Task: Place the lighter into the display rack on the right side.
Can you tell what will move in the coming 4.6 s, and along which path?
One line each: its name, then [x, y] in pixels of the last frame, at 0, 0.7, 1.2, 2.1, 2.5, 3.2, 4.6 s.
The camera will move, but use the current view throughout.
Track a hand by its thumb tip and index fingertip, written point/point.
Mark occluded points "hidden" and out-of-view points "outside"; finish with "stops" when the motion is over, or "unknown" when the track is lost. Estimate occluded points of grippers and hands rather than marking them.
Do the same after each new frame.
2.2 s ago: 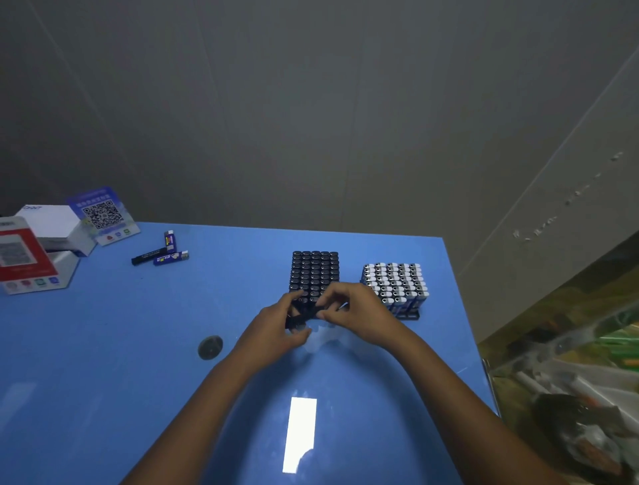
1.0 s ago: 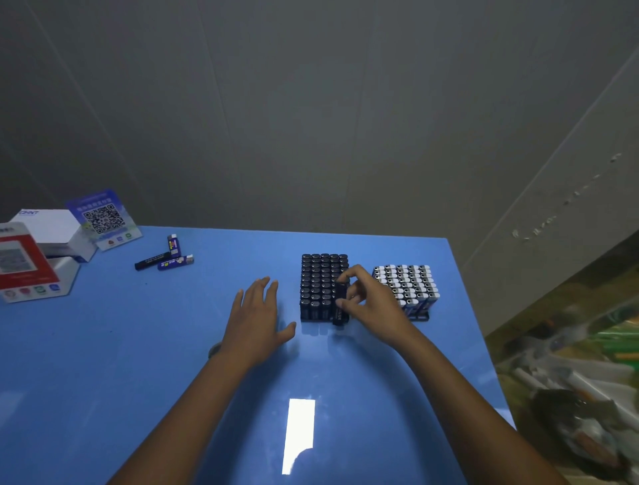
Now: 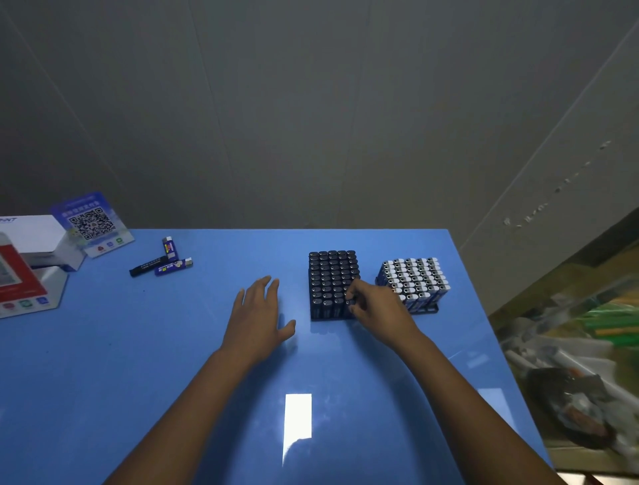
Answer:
black lighter: [149, 266] [149, 266] [149, 266] [149, 266] [172, 250] [181, 260] [204, 282]
purple lighter with white top: [170, 248] [170, 248] [170, 248] [170, 248] [177, 242] [189, 258] [198, 287]
purple lighter with white top: [174, 266] [174, 266] [174, 266] [174, 266] [179, 265] [183, 270] [203, 294]
left hand: [294, 315]/[273, 275] [260, 318]/[229, 277] [171, 339]/[129, 304] [165, 275]/[153, 243] [165, 271]/[170, 229] [164, 266]/[169, 250] [189, 286]/[205, 274]
right hand: [354, 305]/[350, 298] [304, 304]/[318, 256] [220, 301]/[232, 249] [190, 247]/[207, 221] [198, 237]/[212, 218] [213, 243]/[223, 222] [247, 272]/[256, 249]

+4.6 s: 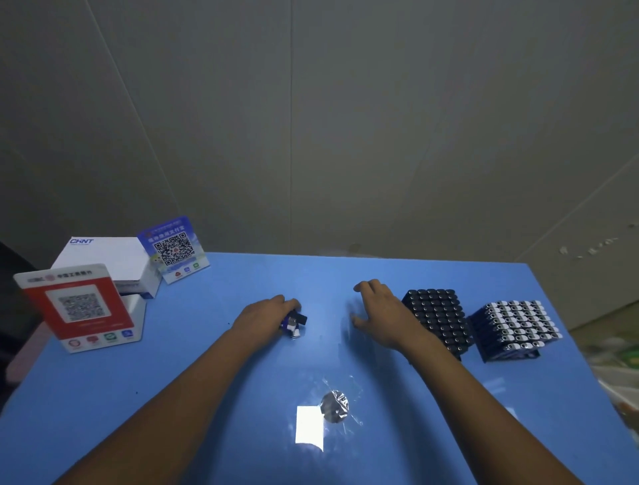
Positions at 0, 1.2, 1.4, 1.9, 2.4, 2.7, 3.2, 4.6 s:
black lighter: [298, 318] [412, 356] [441, 365] [480, 368] [477, 360] [490, 355] [491, 340] [500, 363]
purple lighter with white top: [290, 323] [397, 352] [426, 360] [456, 365] [429, 360] [426, 352] [434, 344] [447, 367]
purple lighter with white top: [293, 330] [381, 364] [408, 372] [439, 377] [413, 374] [414, 368] [420, 361] [437, 387]
left hand: [282, 322]/[297, 309] [404, 361]/[401, 349] [439, 371]/[430, 353] [476, 378]/[461, 349] [443, 373]/[429, 352] [439, 369]/[427, 352] [445, 360]/[432, 345] [462, 384]/[446, 369]
right hand: [353, 313]/[357, 287] [438, 336]/[436, 310] [465, 351]/[457, 323] [485, 362]/[478, 360] [488, 356]/[482, 348] [491, 359]/[488, 353] [505, 353]/[507, 340] [503, 357]/[503, 350]

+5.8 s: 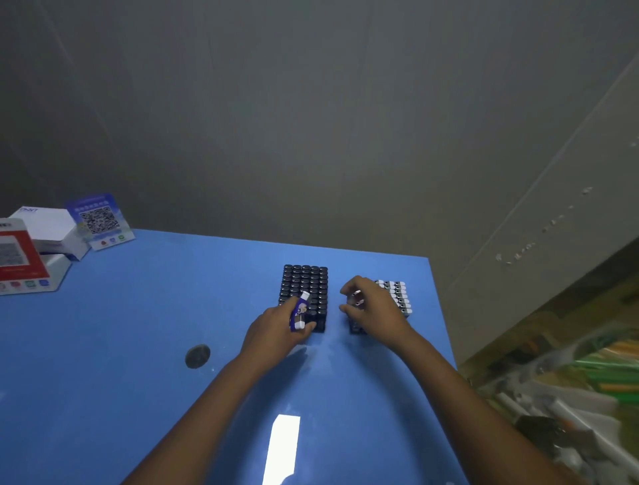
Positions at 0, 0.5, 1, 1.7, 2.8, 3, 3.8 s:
purple lighter with white top: [301, 304] [373, 316] [392, 333] [407, 322] [401, 322] hidden hidden
purple lighter with white top: [298, 323] [367, 336] [376, 350] [366, 351] [366, 339] [377, 330] [407, 325]
left hand: [313, 320]/[305, 306] [380, 336]/[374, 319] [393, 348]/[383, 326] [381, 351]/[369, 328] [372, 342]/[372, 318] [381, 337]/[382, 313] [379, 334]/[365, 291]
right hand: [344, 306]/[345, 296] [383, 308]/[383, 308] [396, 318]/[399, 321] [417, 321]/[415, 317] [404, 318]/[405, 316] [404, 313]/[407, 318] [414, 323]/[411, 318]

